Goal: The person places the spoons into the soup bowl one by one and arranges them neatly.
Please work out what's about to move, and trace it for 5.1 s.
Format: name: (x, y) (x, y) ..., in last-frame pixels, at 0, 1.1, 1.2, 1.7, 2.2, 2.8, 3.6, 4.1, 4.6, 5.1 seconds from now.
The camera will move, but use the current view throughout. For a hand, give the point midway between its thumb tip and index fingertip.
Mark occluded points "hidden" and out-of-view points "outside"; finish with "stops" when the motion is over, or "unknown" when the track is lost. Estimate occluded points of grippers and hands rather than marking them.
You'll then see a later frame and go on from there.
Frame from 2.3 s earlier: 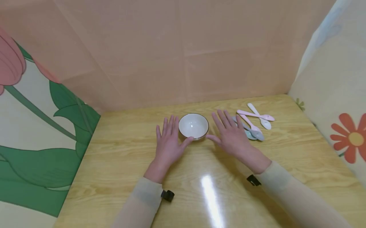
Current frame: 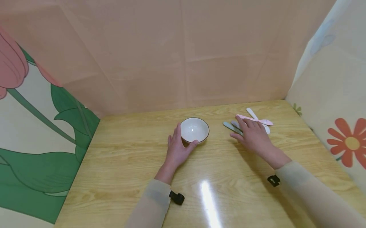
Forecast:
mint green spoon: (234, 129) (234, 129) (234, 129) (232, 132) (235, 135) (235, 134) (228, 129) (225, 128) (222, 127) (216, 121)
right hand: (240, 125) (241, 128) (241, 128) (241, 130) (239, 129) (237, 125) (236, 120) (234, 117) (228, 114) (222, 105)

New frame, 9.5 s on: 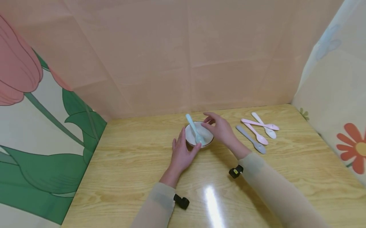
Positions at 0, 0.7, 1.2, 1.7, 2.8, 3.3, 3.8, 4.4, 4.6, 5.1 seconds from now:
right hand: (209, 118) (226, 120) (239, 122) (249, 122) (252, 129) stops

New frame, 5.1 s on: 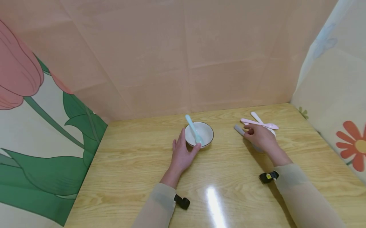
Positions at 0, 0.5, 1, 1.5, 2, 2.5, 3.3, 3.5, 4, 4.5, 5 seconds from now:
gray-blue spoon: (248, 138) (244, 136) (241, 133) (231, 127) (219, 122) (210, 119) (201, 123) (200, 124) (199, 126) stops
right hand: (251, 131) (250, 127) (246, 121) (239, 113) (227, 109) (217, 106) (208, 110) (207, 112) (204, 115) stops

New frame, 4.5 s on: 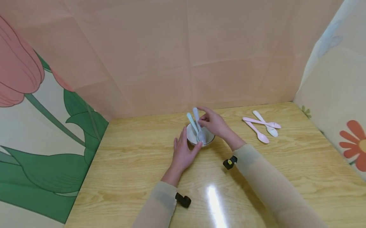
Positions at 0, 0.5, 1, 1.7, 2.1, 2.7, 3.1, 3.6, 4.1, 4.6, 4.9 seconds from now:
right hand: (205, 114) (204, 115) (204, 117) (205, 116) (211, 116) (230, 116) (246, 116) (258, 116) (265, 117) (266, 119) (266, 120)

